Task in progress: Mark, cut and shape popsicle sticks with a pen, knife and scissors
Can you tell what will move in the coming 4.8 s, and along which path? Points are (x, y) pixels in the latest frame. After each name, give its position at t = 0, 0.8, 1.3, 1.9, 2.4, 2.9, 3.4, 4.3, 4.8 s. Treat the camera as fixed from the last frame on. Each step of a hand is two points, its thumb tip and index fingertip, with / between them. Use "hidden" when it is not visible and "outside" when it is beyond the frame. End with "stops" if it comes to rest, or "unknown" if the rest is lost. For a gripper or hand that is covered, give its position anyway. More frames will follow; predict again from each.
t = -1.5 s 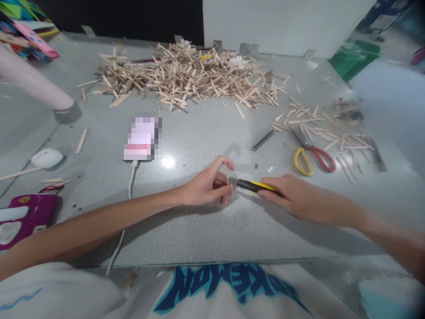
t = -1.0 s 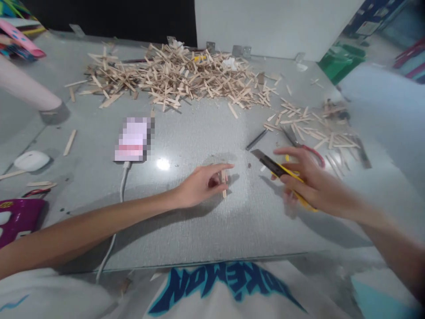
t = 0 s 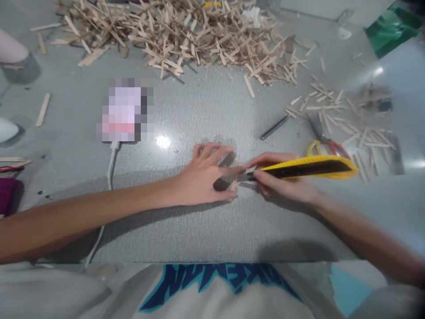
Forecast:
yellow and black utility knife: (299, 168) (299, 186) (299, 188) (299, 192) (298, 195) (296, 195) (297, 197) stops
right hand: (249, 175)/(250, 176) (248, 180)/(249, 184) (248, 181)/(248, 184) (249, 183)/(246, 187) (247, 187)/(244, 190) (248, 187)/(246, 190) (248, 188)/(243, 189) (248, 185)/(250, 195) (248, 187)/(249, 193)

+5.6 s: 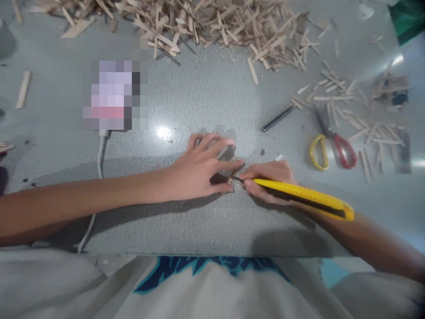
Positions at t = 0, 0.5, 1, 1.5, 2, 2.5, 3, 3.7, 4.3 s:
yellow and black utility knife: (297, 194) (295, 195) (296, 205) (299, 199) (296, 199) (295, 203) (296, 196) (293, 196) (293, 205)
right hand: (245, 182)/(244, 186) (244, 183)/(243, 189) (244, 184)/(246, 192) (248, 182)/(250, 190) (246, 182)/(246, 189) (245, 184)/(252, 196) (247, 184)/(248, 191) (246, 183)/(242, 188) (243, 183)/(251, 192)

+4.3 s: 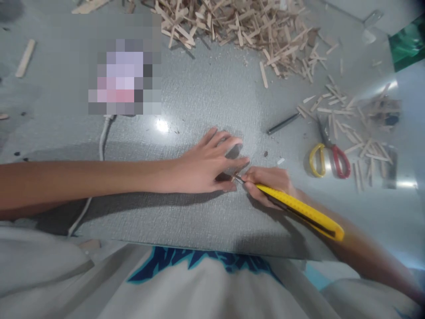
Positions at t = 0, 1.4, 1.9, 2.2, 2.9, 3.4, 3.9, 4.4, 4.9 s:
yellow and black utility knife: (292, 206) (294, 204) (294, 195) (281, 198) (287, 168) (274, 177) (272, 176) (268, 176) (276, 175)
small popsicle stick piece: (233, 177) (234, 175) (233, 175) (224, 174) (225, 131) (236, 146) (239, 146) (235, 147) (236, 150)
left hand: (234, 186)/(248, 164) (234, 184)/(247, 162) (231, 182)/(246, 162) (215, 166)/(233, 155) (229, 153)/(227, 154) (235, 172)/(244, 159) (237, 161)/(244, 161) (232, 169)/(244, 154) (231, 171)/(237, 166)
right hand: (245, 181)/(252, 191) (245, 179)/(253, 192) (247, 180)/(246, 185) (263, 166)/(255, 164) (277, 170)/(275, 173) (268, 183)/(264, 173) (267, 183)/(262, 171) (265, 184)/(260, 170) (268, 181)/(265, 179)

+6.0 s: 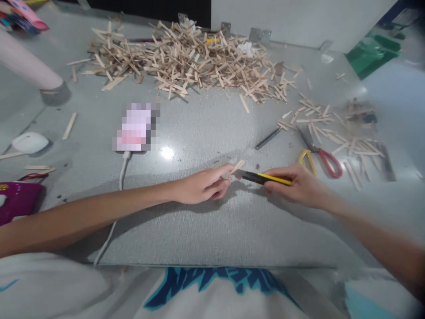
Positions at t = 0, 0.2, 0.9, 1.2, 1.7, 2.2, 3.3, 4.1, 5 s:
yellow and black utility knife: (271, 179) (271, 178) (273, 183) (271, 185) (270, 183) (262, 192) (271, 183) (274, 180) (286, 168)
small popsicle stick piece: (234, 169) (235, 169) (235, 166) (234, 165) (234, 168) (234, 169) (234, 165) (238, 171) (227, 158)
left hand: (232, 184)/(234, 187) (232, 182)/(239, 182) (231, 180)/(243, 173) (230, 181)/(242, 173) (229, 190)/(237, 179) (228, 188)/(238, 178) (230, 181)/(240, 174) (230, 186)/(239, 184) (227, 163)/(221, 180)
right hand: (262, 184)/(261, 190) (261, 183)/(258, 187) (267, 188)/(261, 182) (267, 190)/(260, 183) (263, 195)/(262, 192) (267, 199)/(259, 192) (267, 188)/(260, 183) (261, 187)/(263, 190) (281, 172)/(276, 150)

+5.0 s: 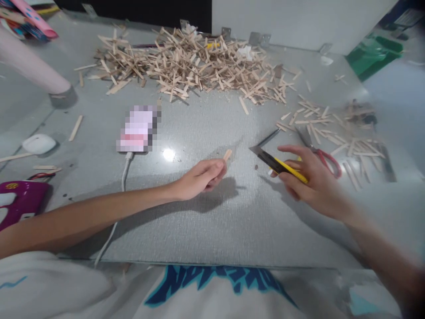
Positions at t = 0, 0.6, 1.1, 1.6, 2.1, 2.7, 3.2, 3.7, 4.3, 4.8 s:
yellow and black utility knife: (284, 168) (258, 185) (250, 191) (255, 189) (258, 191) (256, 192) (256, 191) (252, 194) (255, 189) (254, 189)
left hand: (226, 163)/(220, 180) (227, 172)/(233, 164) (225, 176)/(228, 157) (223, 176)/(228, 159) (224, 171)/(227, 158) (227, 171)/(227, 164) (227, 172)/(228, 165) (226, 176)/(230, 163) (226, 170)/(226, 164) (227, 171)/(228, 164)
right hand: (279, 173)/(274, 151) (254, 192)/(245, 173) (250, 196)/(239, 174) (247, 191)/(236, 173) (255, 192)/(244, 173) (249, 194)/(241, 174) stops

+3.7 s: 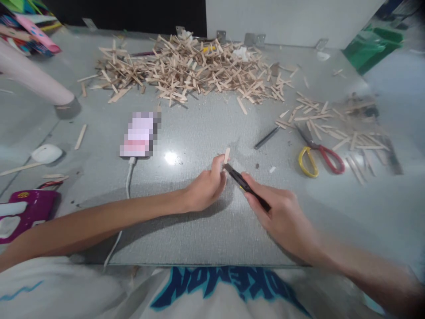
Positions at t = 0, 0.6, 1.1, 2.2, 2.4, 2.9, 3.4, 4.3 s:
yellow and black utility knife: (254, 192) (256, 188) (256, 188) (256, 188) (269, 186) (255, 189) (255, 189) (253, 194)
small popsicle stick piece: (226, 159) (221, 157) (223, 156) (225, 156) (213, 152) (222, 155) (222, 156) (225, 158)
left hand: (228, 176)/(231, 163) (227, 170)/(227, 164) (228, 171)/(229, 164) (225, 175)/(227, 162) (221, 162)/(220, 155) (227, 170)/(228, 163) (227, 171)/(228, 164) (227, 177)/(230, 162)
right hand: (248, 191)/(239, 173) (251, 191)/(243, 171) (250, 191)/(242, 173) (248, 190)/(238, 173) (260, 188)/(251, 167) (249, 192)/(241, 174) stops

